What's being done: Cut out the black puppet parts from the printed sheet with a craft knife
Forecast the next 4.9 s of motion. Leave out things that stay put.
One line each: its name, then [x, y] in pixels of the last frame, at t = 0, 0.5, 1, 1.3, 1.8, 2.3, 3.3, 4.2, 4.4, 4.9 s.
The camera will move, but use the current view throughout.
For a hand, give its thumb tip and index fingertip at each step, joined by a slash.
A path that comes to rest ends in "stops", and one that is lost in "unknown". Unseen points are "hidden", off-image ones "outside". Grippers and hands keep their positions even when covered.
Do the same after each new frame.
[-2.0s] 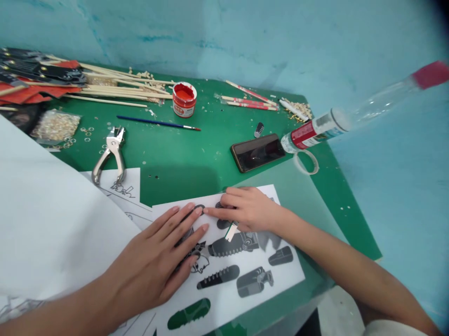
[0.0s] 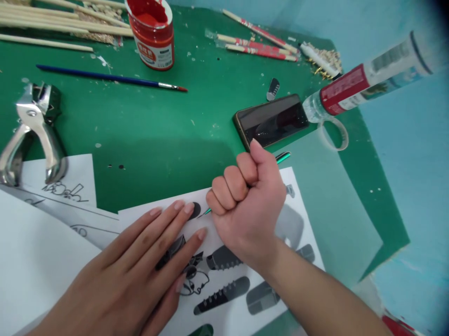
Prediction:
green and silver craft knife: [280, 160] [280, 160] [280, 157] [275, 153] [277, 154] [276, 154] [282, 159] [281, 157] [274, 146] [266, 141]
left hand: [174, 274]/[208, 233] [174, 277]/[207, 234] [174, 276]/[208, 235] [183, 279]/[206, 233] [187, 278]/[207, 235] [187, 275]/[208, 234] [185, 277]/[206, 236] stops
right hand: [247, 139]/[255, 186] [246, 140]/[251, 187] [244, 136]/[250, 187] [240, 124]/[248, 183] [240, 124]/[249, 184] [234, 129]/[249, 183] [244, 140]/[254, 189] [242, 133]/[251, 184] [220, 123]/[242, 178] [221, 118]/[241, 173]

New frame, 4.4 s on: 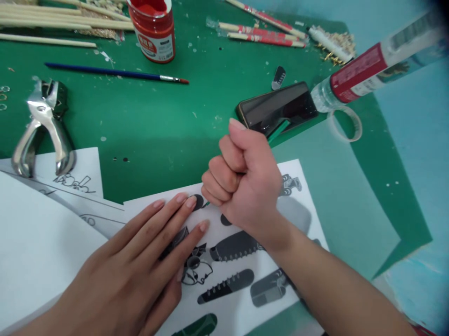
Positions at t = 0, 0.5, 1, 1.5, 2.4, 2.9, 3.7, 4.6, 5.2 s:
green and silver craft knife: [277, 132] [269, 127] [261, 119] [260, 120] [271, 127] [269, 124] [264, 127] [267, 141] [299, 163]
left hand: [188, 268]/[208, 229] [186, 267]/[208, 228] [187, 268]/[210, 229] [185, 268]/[208, 229] [183, 267]/[208, 229] [184, 266]/[208, 228] [173, 264]/[207, 230] stops
right hand: [220, 109]/[244, 168] [221, 103]/[244, 163] [207, 109]/[239, 160] [211, 111]/[240, 158] [225, 116]/[247, 162] [223, 115]/[245, 160] [206, 111]/[238, 168] [195, 96]/[234, 183] unknown

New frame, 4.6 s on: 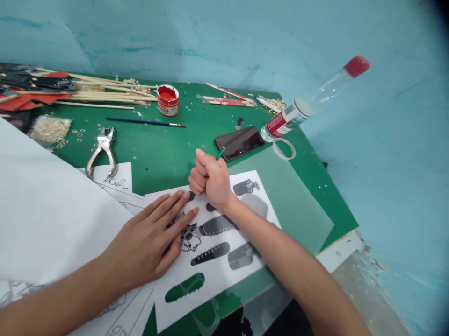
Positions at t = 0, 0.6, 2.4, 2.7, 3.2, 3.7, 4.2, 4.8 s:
green and silver craft knife: [220, 154] [230, 161] [220, 221] stops
right hand: [193, 139]/[210, 175] [201, 146]/[214, 181] [222, 211]/[201, 201] [220, 210]/[201, 201] [220, 209]/[201, 200] [221, 210]/[202, 201] [218, 207]/[201, 200] [216, 209]/[201, 200]

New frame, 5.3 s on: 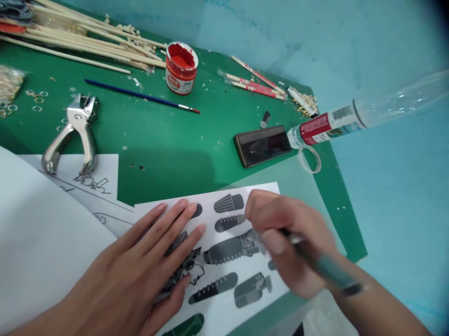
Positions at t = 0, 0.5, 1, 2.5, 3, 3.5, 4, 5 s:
green and silver craft knife: [319, 261] [273, 169] [270, 168] [257, 158] [258, 159] [249, 152] [248, 151] [244, 148]
left hand: [195, 277]/[208, 230] [197, 279]/[217, 236] [196, 282]/[207, 231] unknown
right hand: [254, 217]/[264, 236] [247, 156]/[253, 189] [243, 153]/[248, 188] [230, 144]/[237, 179] [231, 146]/[238, 180] [219, 142]/[232, 175] [222, 141]/[231, 174] [212, 136]/[230, 175]

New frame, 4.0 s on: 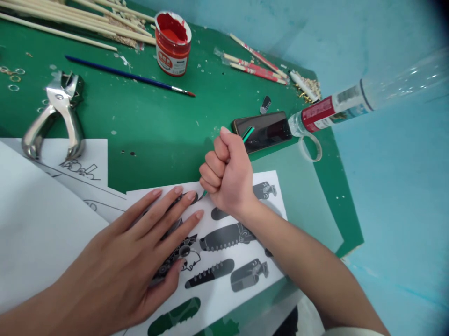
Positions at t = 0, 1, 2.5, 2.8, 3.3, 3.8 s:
green and silver craft knife: [247, 135] [242, 131] stops
right hand: [219, 124]/[229, 160] [207, 119]/[227, 160] [210, 119]/[226, 156] [210, 119]/[226, 157] [208, 120]/[225, 155] [212, 119]/[226, 156]

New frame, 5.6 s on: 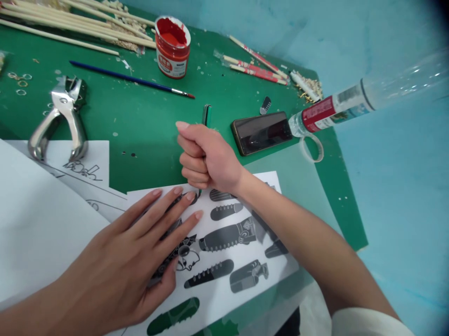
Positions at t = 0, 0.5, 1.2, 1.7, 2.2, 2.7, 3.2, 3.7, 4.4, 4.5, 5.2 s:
green and silver craft knife: [206, 116] [210, 114] [195, 113] [193, 114] [193, 112] [185, 115] [205, 113] [197, 112] [198, 112] [198, 112] [201, 113]
right hand: [169, 117]/[206, 151] [176, 118]/[206, 148] [159, 122]/[198, 149] [159, 122]/[197, 149] [155, 121]/[197, 148] [142, 125]/[194, 152] [166, 114]/[203, 147] [159, 118]/[198, 147] [163, 119]/[200, 147] [164, 120]/[200, 147] [166, 124]/[203, 147]

